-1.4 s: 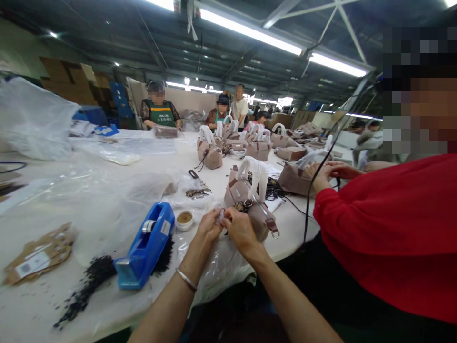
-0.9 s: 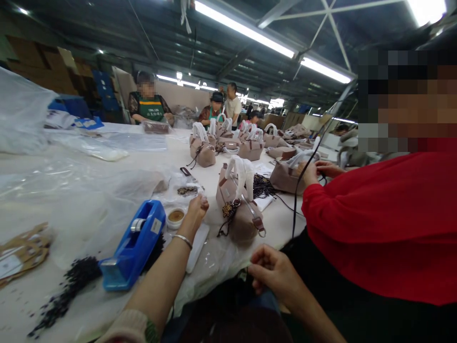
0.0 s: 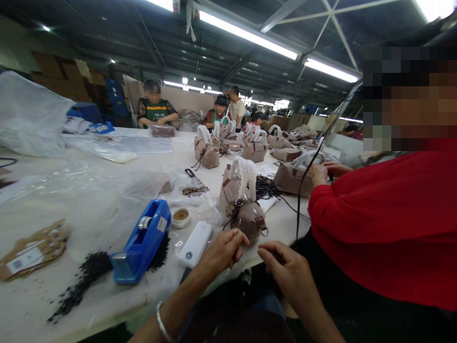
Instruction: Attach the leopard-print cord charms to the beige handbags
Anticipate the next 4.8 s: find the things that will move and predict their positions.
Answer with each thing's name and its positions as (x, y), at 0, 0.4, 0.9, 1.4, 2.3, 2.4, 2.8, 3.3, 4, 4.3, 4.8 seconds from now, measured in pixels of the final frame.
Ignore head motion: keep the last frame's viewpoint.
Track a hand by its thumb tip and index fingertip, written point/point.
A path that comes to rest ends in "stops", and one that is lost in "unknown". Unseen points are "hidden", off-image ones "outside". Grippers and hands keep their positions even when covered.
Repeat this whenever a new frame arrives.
beige handbag with wrapped handles: (241, 206) (241, 206) (241, 206) (234, 189) (232, 187) (231, 186) (233, 187) stops
leopard-print cord charm: (233, 211) (233, 211) (235, 203) (237, 204) (235, 206) (235, 208) (243, 212) (242, 206) (242, 212) stops
thin clear plastic strip: (253, 244) (243, 227) (245, 212) (239, 211) hidden hidden hidden hidden hidden hidden hidden
left hand: (246, 232)/(248, 246) (241, 230)/(243, 238) (238, 213)/(236, 212) (238, 215)/(239, 212) (237, 207)/(236, 211) (239, 206)/(238, 211) (241, 211)/(241, 205) (239, 213)/(241, 210) (240, 216)/(243, 211) (239, 216)/(240, 215) (241, 216)/(243, 218)
right hand: (256, 252)/(255, 252) (247, 224)/(245, 225) (239, 216)/(241, 213) (245, 212)/(240, 212) (245, 208)/(241, 204) (244, 209)/(240, 207) (244, 207)/(243, 208) (249, 212)/(247, 216) stops

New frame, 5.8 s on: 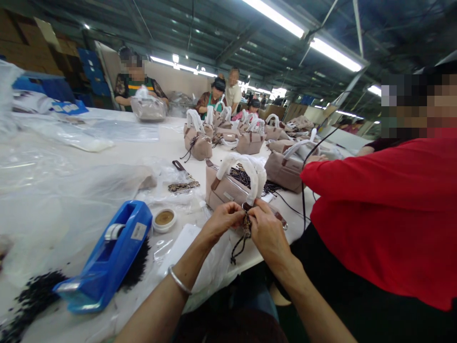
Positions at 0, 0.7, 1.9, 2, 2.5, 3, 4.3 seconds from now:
leopard-print cord charm: (246, 224) (245, 223) (247, 222) (249, 225) (248, 225) (248, 223) (257, 240)
left hand: (249, 211)/(241, 216) (234, 202)/(231, 207) (248, 204)/(244, 210) (249, 207)/(245, 211) (248, 213)/(249, 217) (247, 212)/(247, 214) (244, 203)/(251, 206)
right hand: (252, 214)/(247, 220) (252, 214)/(248, 213) (251, 213)/(251, 215) (253, 213)/(252, 217) (255, 212)/(251, 216) (254, 212)/(251, 213) (263, 199)/(262, 203)

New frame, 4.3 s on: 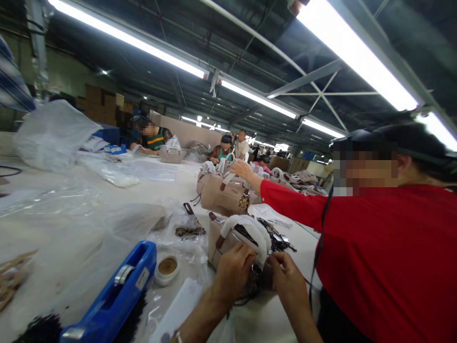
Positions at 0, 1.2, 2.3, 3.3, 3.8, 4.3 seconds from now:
beige handbag with wrapped handles: (237, 250) (248, 264) (249, 262) (248, 255) (248, 256) (252, 268)
left hand: (252, 259)/(258, 263) (286, 295)/(294, 299) (274, 279)/(270, 283) (272, 278)/(268, 282) (274, 281)/(271, 287) (240, 269)/(240, 265)
right hand: (270, 256)/(269, 261) (296, 274)/(294, 274) (282, 282)/(289, 286) (277, 282)/(283, 285) (276, 281)/(285, 286) (279, 292)/(286, 259)

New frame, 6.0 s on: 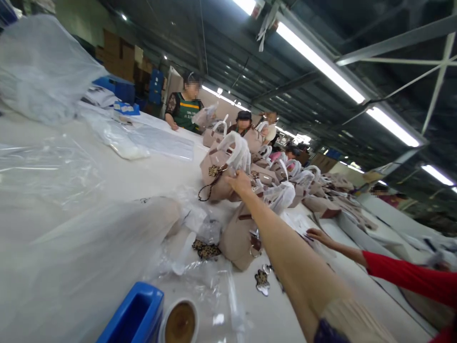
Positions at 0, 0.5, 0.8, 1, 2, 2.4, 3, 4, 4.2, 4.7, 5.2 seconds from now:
beige handbag with wrapped handles: (220, 173) (204, 172) stops
beige handbag with wrapped handles: (240, 238) (240, 238) (248, 234) (257, 242) outside outside stops
right hand: (228, 173)/(232, 175) (287, 178)/(274, 171) (291, 204)/(283, 198) (312, 207)/(309, 203) outside/(423, 311) unknown

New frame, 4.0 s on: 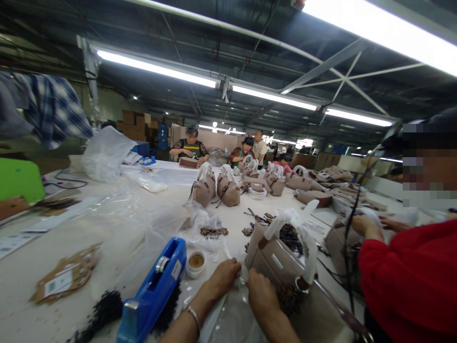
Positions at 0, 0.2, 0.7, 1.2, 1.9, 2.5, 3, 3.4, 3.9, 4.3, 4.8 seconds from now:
leopard-print cord charm: (288, 296) (288, 296) (288, 296) (288, 296) (292, 306) (301, 315) (292, 302) (299, 314) (299, 304) (303, 301) (304, 307)
thin clear plastic strip: (244, 276) hidden hidden hidden (330, 341) (312, 301) hidden hidden hidden hidden hidden
left hand: (236, 273)/(238, 279) (235, 270)/(237, 276) (255, 292)/(262, 274) outside (301, 304)/(300, 299) (303, 294)/(296, 294) (294, 293)/(297, 296) (298, 293)/(303, 291) (298, 293)/(301, 291) (304, 302)/(299, 297) (299, 303)/(302, 295)
right hand: (255, 282)/(251, 280) (269, 298)/(261, 295) outside outside (350, 339)/outside (323, 309)/(319, 312) (307, 295)/(305, 305) (307, 294)/(303, 302) (307, 294)/(304, 299) (323, 299)/(317, 298) (320, 300)/(314, 300)

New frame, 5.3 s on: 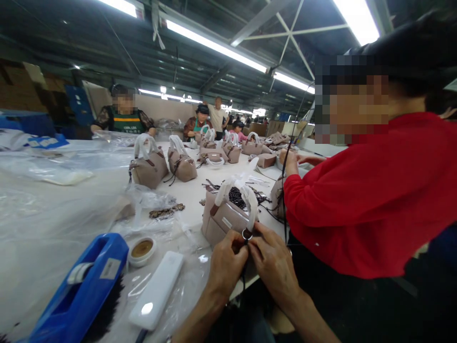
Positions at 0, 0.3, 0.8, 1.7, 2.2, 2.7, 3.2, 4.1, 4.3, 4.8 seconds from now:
leopard-print cord charm: (246, 251) (247, 257) (245, 255) (242, 268) (247, 259) (243, 261) (241, 262) (241, 253) (242, 255) (240, 250)
left hand: (244, 247)/(247, 245) (242, 245)/(248, 242) (241, 241)/(244, 248) (242, 256)/(243, 260) (244, 245)/(242, 242) (244, 243)/(241, 246) (243, 244)/(240, 250) (235, 239)/(238, 248) (231, 239)/(234, 244) (229, 227)/(228, 231)
right hand: (255, 242)/(250, 244) (255, 243)/(249, 244) (255, 242)/(248, 246) (249, 252)/(246, 257) (254, 246)/(251, 249) (251, 247)/(245, 250) (247, 251)/(240, 251) (254, 247)/(249, 248) (250, 248)/(248, 254) (256, 247)/(246, 246)

